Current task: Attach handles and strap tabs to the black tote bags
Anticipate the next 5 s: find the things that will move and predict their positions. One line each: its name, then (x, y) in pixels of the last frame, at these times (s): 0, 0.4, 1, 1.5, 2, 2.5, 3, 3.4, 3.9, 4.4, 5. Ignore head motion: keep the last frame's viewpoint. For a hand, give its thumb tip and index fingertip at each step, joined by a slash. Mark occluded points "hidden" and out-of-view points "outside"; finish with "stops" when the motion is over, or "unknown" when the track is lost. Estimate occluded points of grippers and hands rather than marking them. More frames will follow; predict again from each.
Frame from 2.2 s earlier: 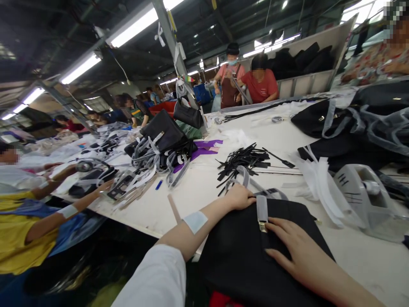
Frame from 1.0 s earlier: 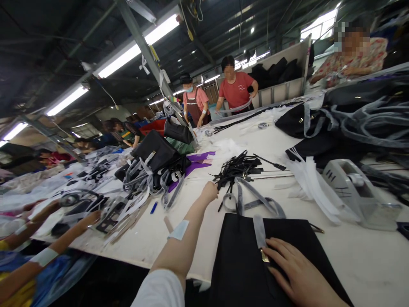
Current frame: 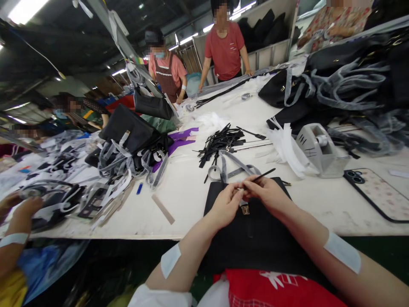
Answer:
black tote bag with wrapped handles: (252, 229) (252, 231) (256, 236) (255, 235) (250, 231) (248, 231) (252, 229) (248, 228) (251, 227) (251, 227) (245, 194)
thin black strap tab with gold ring: (256, 179) (231, 168) (240, 179) (257, 182) (259, 197) (260, 196) (260, 198) (267, 191) (271, 190) (273, 185) (274, 184)
left hand: (244, 190)/(246, 188) (229, 175)/(232, 179) (242, 188)/(250, 185) (248, 188)/(252, 184) (263, 195)/(263, 200) (263, 198)/(261, 198) (264, 198)/(260, 198) (250, 196)/(264, 190) (267, 195)/(267, 198) (271, 191)/(275, 181) (273, 183)/(269, 183)
right hand: (246, 180)/(243, 184) (255, 179)/(260, 182) (259, 179)/(252, 182) (268, 183)/(273, 187) (265, 201)/(265, 210) (268, 203)/(266, 203) (268, 207)/(267, 205) (273, 203)/(273, 203) (278, 197)/(278, 196) (281, 190)/(280, 191) (274, 193)/(274, 195)

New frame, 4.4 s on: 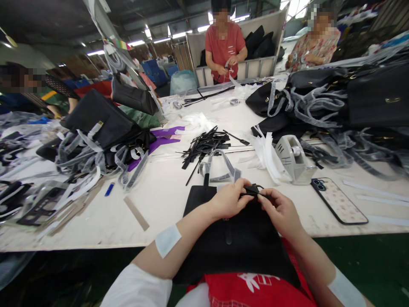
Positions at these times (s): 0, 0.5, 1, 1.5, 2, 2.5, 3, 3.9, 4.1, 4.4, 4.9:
black tote bag with wrapped handles: (230, 235) (238, 201) (214, 215) (195, 237) (225, 254) (212, 234) (197, 239) (208, 256) (210, 255) (204, 258) (223, 245)
thin black strap tab with gold ring: (254, 191) (255, 190) (247, 188) (249, 190) (244, 187) (246, 191) (246, 192) (243, 205) (243, 206) (245, 217) (243, 214)
left hand: (252, 197)/(256, 187) (254, 188)/(250, 189) (248, 184)/(244, 185) (247, 186)/(245, 185) (240, 185)/(242, 184) (243, 196)/(248, 195) (248, 196)/(242, 197) (227, 190)/(228, 192) (231, 193)/(228, 196) (242, 197)/(247, 207) (243, 182)/(246, 189)
right hand: (261, 196)/(259, 197) (254, 199)/(254, 200) (256, 188)/(250, 196) (255, 193)/(250, 198) (250, 196)/(247, 198) (246, 188)/(249, 199) (250, 188)/(249, 200) (249, 213)/(260, 225) (248, 216)/(258, 228) (245, 229)/(254, 241) (243, 231)/(255, 243)

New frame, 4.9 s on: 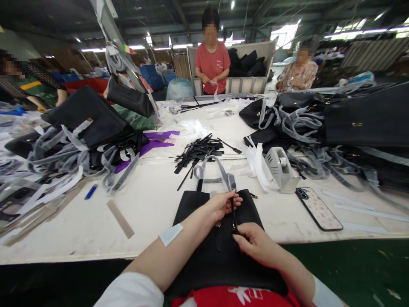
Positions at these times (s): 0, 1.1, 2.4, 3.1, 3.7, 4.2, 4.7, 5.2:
black tote bag with wrapped handles: (220, 241) (212, 245) stops
thin black strap tab with gold ring: (234, 220) (225, 209) (219, 214) (224, 209) (225, 201) (226, 201) (225, 201) (223, 206)
translucent white wrapping sleeve: hidden (264, 156) (232, 204) (173, 245) (193, 253) (197, 250) (198, 248) (198, 244)
left hand: (235, 189)/(237, 196) (231, 191)/(229, 196) (221, 175)/(227, 184) (192, 220)/(192, 221) (216, 233)/(207, 237) (221, 228)/(210, 233) (222, 225)/(215, 229) (220, 218)/(215, 226)
right hand: (233, 237)/(245, 250) (270, 166)/(267, 165) (234, 203)/(236, 209) (225, 203)/(230, 209) (225, 198)/(231, 205) (226, 198)/(230, 204) (226, 198)/(229, 204) (222, 202)/(227, 209)

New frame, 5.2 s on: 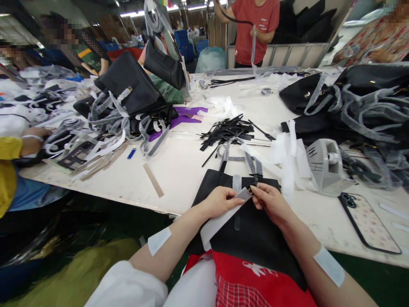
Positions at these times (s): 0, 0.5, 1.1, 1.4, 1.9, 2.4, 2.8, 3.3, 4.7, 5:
thin black strap tab with gold ring: (251, 191) (251, 191) (250, 194) (250, 188) (250, 182) (250, 180) (251, 180) (249, 179) (248, 181) hidden
translucent white wrapping sleeve: (221, 219) (221, 220) (221, 228) (223, 226) (236, 202) (233, 201) (219, 209) (221, 215) (220, 209) (242, 184)
left hand: (246, 202)/(239, 208) (249, 204)/(251, 206) (255, 198)/(252, 206) (257, 192)/(252, 203) (258, 186)/(251, 197) (256, 178)/(248, 189) (250, 180)/(249, 187) (247, 180)/(247, 188) (245, 176)/(244, 181) (244, 178)/(244, 184)
right hand: (251, 187)/(254, 195) (252, 186)/(256, 197) (253, 185)/(254, 198) (249, 186)/(256, 195) (249, 179)/(253, 189) (256, 182)/(248, 178) (264, 176)/(265, 167) (254, 172)/(257, 178) (249, 178)/(248, 188) (247, 176)/(246, 188)

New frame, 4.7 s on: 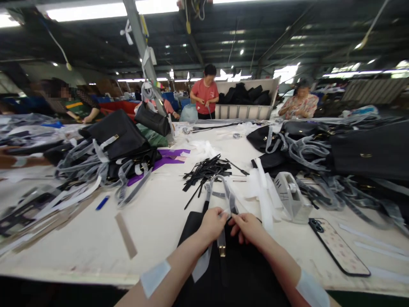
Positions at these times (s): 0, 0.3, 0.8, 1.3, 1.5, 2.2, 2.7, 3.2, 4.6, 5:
translucent white wrapping sleeve: (204, 258) (225, 223) (230, 224) (206, 268) (205, 270) (208, 266) (208, 267) (210, 270) (201, 287) (205, 285)
small piece of clear tape: hidden hidden hidden hidden hidden (300, 200) (309, 218) (297, 210) (227, 228) (229, 234)
left hand: (226, 214)/(226, 219) (226, 215)/(227, 222) (231, 222)/(232, 225) (230, 224)/(229, 239) (231, 224)/(233, 236) (230, 218)/(228, 229) (230, 219)/(228, 230) (227, 222)/(230, 231) (224, 227)/(227, 233) (226, 234)/(230, 242)
right hand: (230, 215)/(230, 226) (228, 213)/(229, 226) (232, 219)/(233, 228) (233, 223)/(232, 230) (234, 222)/(234, 229) (302, 198)/(302, 204) (310, 215)/(310, 220) (296, 206)/(297, 210) (229, 232)/(229, 234) (228, 237)/(229, 241)

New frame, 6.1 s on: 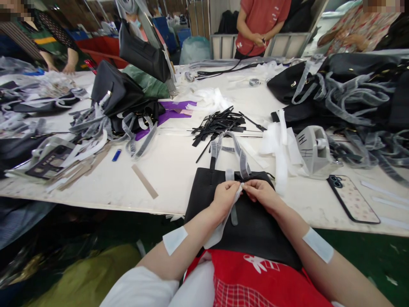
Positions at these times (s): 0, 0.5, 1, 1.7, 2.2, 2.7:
black tote bag with wrapped handles: (238, 217) (238, 217) (238, 217) (235, 218) (239, 217) (246, 233)
translucent white wrapping sleeve: (224, 222) (223, 230) (244, 188) (216, 185) (220, 184) (254, 236)
left hand: (241, 184)/(245, 188) (241, 188)/(244, 186) (242, 193)/(244, 181) (203, 174)/(196, 164) (215, 175)/(216, 174) (224, 219)/(219, 206)
right hand: (241, 187)/(244, 192) (241, 186)/(243, 190) (246, 181)/(247, 189) (271, 180)/(267, 182) (288, 184)/(285, 187) (290, 187)/(286, 189)

